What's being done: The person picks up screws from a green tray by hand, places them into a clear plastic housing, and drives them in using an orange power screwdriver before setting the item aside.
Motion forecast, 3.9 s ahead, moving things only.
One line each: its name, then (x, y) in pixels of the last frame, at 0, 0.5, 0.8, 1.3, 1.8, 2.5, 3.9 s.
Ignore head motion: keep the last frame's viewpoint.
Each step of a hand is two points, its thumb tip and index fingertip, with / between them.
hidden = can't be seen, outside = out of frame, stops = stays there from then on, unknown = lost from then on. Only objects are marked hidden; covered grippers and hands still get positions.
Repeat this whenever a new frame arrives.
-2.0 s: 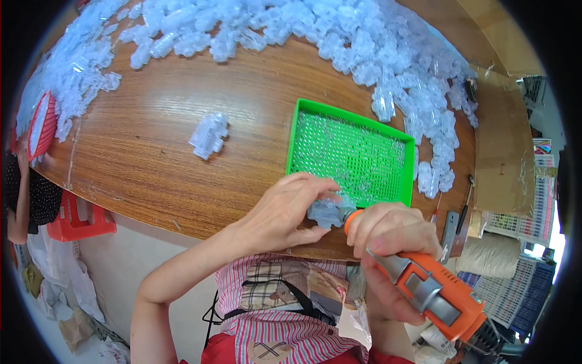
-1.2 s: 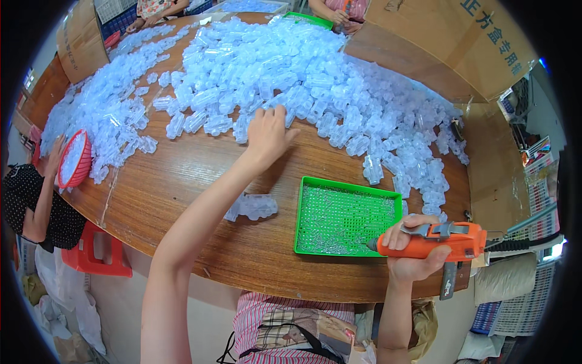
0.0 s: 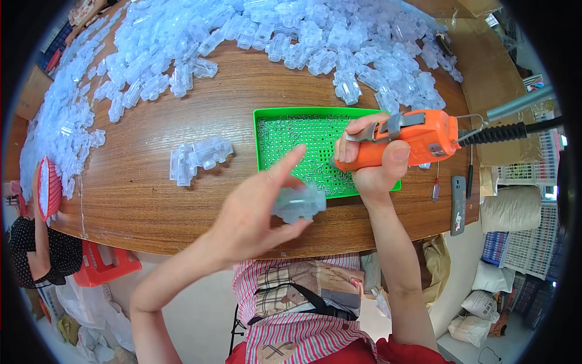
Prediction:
orange power screwdriver: (400, 140) (423, 263) (405, 263) (459, 219) (448, 181) (399, 121) (446, 249)
clear plastic housing: (299, 203) (313, 209) (315, 208) (290, 187) (215, 184) stops
clear plastic housing: hidden hidden hidden hidden (271, 32) (279, 83) (269, 210)
left hand: (299, 221)/(298, 148) (314, 225)/(305, 159) (315, 221)/(313, 166) (285, 203)/(283, 162) (266, 56)/(285, 42) (278, 108)/(270, 74) (308, 215)/(293, 179)
right hand: (405, 150)/(349, 125) (410, 302)/(368, 235) (386, 299)/(340, 226) (507, 268)/(431, 184) (476, 211)/(401, 150) (401, 123)/(349, 106) (490, 309)/(435, 223)

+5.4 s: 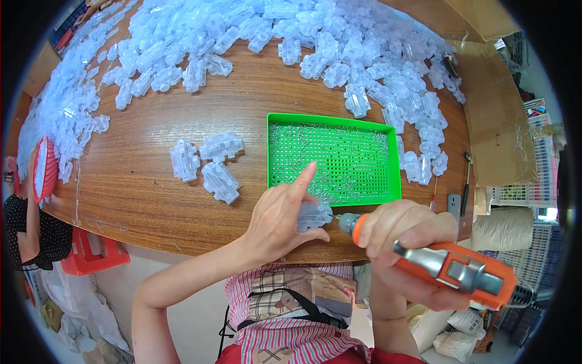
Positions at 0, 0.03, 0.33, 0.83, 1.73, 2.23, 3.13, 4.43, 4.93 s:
orange power screwdriver: (441, 264) (438, 265) (416, 263) (386, 287) (458, 206) (424, 158) (401, 142) (462, 229) (452, 194)
clear plastic housing: (314, 215) (312, 215) (307, 220) (305, 217) (210, 185) (170, 170) stops
clear plastic housing: hidden hidden hidden hidden (314, 72) (310, 108) (321, 214) (285, 182) (216, 90)
left hand: (322, 238)/(316, 166) (322, 236)/(313, 165) (324, 233)/(313, 169) (320, 223)/(319, 178) (303, 74)/(316, 70) (313, 130)/(303, 99) (320, 231)/(318, 179) (289, 198)/(283, 157) (280, 54)/(295, 51)
right hand: (462, 320)/(412, 237) (452, 324)/(401, 240) (374, 275)/(370, 235) (356, 332)/(330, 248) (474, 233)/(415, 175) (426, 172)/(374, 136) (391, 149)/(355, 126) (504, 277)/(447, 202) (482, 225)/(416, 164)

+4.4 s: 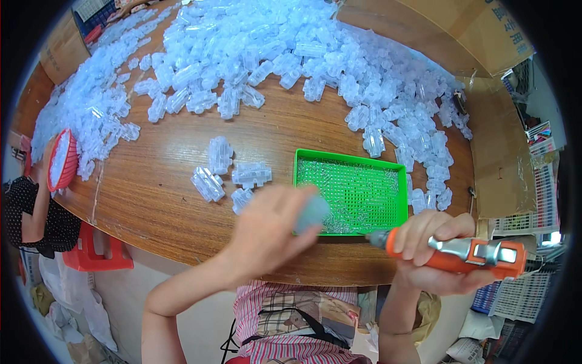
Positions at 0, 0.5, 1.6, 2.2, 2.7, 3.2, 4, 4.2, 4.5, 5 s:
orange power screwdriver: (455, 253) (448, 226) (408, 187) (409, 281) (394, 286) (438, 249) (452, 223) (450, 219) (450, 221) (419, 183)
clear plastic housing: (312, 212) (254, 122) (254, 122) (254, 122) (254, 122) (254, 122) (242, 162) (234, 161) stops
clear plastic housing: hidden (318, 82) (328, 240) (320, 241) (314, 240) (307, 228) (215, 176) stops
clear plastic housing: hidden hidden hidden hidden hidden hidden hidden hidden (305, 89) (317, 245)
left hand: (312, 226)/(311, 190) (308, 92)/(321, 90) (331, 257)/(340, 201) (328, 255)/(328, 195) (329, 252)/(330, 196) (314, 230)/(320, 194) (266, 149)/(257, 146) (292, 100)/(304, 90) (301, 90)/(307, 81) (322, 256)/(330, 223)
right hand: (492, 292)/(443, 232) (473, 250)/(420, 202) (420, 198)/(379, 173) (423, 333)/(376, 257) (398, 335)/(354, 260) (476, 283)/(417, 232) (468, 251)/(423, 199) (465, 241)/(418, 198) (460, 240)/(417, 199) (417, 193)/(382, 165)

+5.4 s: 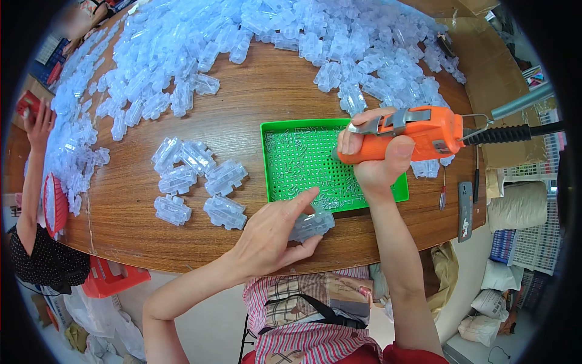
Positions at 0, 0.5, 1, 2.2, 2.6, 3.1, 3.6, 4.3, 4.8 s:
orange power screwdriver: (402, 136) (397, 136) (409, 278) (467, 222) (452, 202) (460, 206) (461, 209) (400, 148) (394, 146)
clear plastic housing: (312, 225) (314, 222) (317, 223) (186, 192) stops
clear plastic housing: hidden hidden hidden hidden hidden (258, 96) (264, 110) (328, 221) (327, 220)
left hand: (313, 239)/(314, 190) (316, 237)/(310, 183) (320, 237)/(313, 184) (220, 91)/(211, 85) (256, 58)/(253, 53) (260, 117)/(238, 79) (255, 137)/(256, 94) (320, 244)/(332, 200) (325, 238)/(319, 198)
right hand: (409, 147)/(354, 118) (412, 149)/(358, 122) (431, 344)/(372, 248) (486, 247)/(423, 175) (473, 199)/(425, 160) (471, 222)/(409, 163) (472, 225)/(410, 166) (412, 155)/(352, 124) (411, 152)/(348, 127)

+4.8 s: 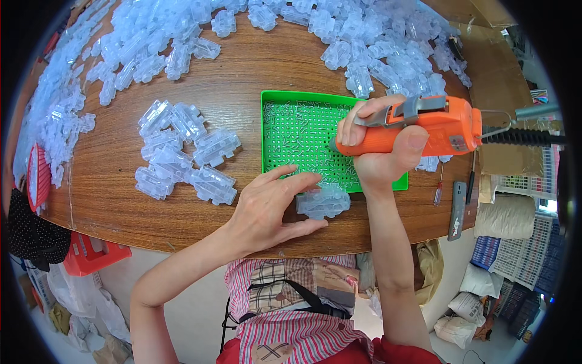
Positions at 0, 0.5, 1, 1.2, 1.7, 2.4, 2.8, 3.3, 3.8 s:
orange power screwdriver: (411, 126) (447, 271) (408, 292) (408, 271) (473, 131) (501, 34) stops
green screw tray: (329, 142) (329, 142) (329, 142) (329, 142) (329, 142) (339, 144) (340, 166) (343, 169) (327, 166)
clear plastic housing: (323, 201) (321, 202) (321, 200) (320, 201) (169, 143) hidden hidden hidden hidden
left hand: (318, 221)/(318, 176) (319, 220)/(313, 184) (322, 219)/(316, 183) (322, 221)/(319, 187) (170, 155)/(161, 126) (293, 116)/(297, 92) (316, 122)/(323, 113) (302, 125)/(309, 114) (266, 119)/(269, 81)
right hand: (428, 135)/(358, 104) (457, 343)/(418, 238) (407, 340)/(363, 236) (430, 310)/(366, 200) (380, 154)/(374, 109) (397, 98)/(424, 90) (383, 73)/(396, 58) (397, 40)/(398, 31) (381, 29)/(398, 39)

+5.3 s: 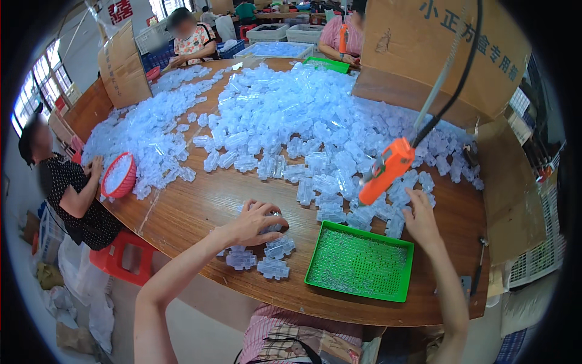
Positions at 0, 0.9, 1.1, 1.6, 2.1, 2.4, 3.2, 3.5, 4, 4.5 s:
orange power screwdriver: (387, 171) (387, 171) (387, 171) (387, 171) (412, 176) (431, 215) (423, 240) (420, 241) (420, 326) (408, 335)
clear plastic housing: hidden (317, 189) (327, 243) (339, 285) (335, 297) stops
left hand: (279, 236)/(283, 223) (313, 199)/(306, 189) (319, 251)/(326, 232) (335, 299)/(338, 275) (330, 308)/(336, 286) (329, 310)/(335, 290) (332, 309)/(336, 289) stops
right hand: (405, 210)/(407, 189) (328, 350)/(323, 336) (361, 268)/(369, 236) (349, 285)/(350, 268) (382, 201)/(397, 169) (378, 221)/(372, 207) (376, 240)/(364, 231) (373, 243)/(365, 231) (370, 342)/(364, 290) (340, 337)/(342, 296)

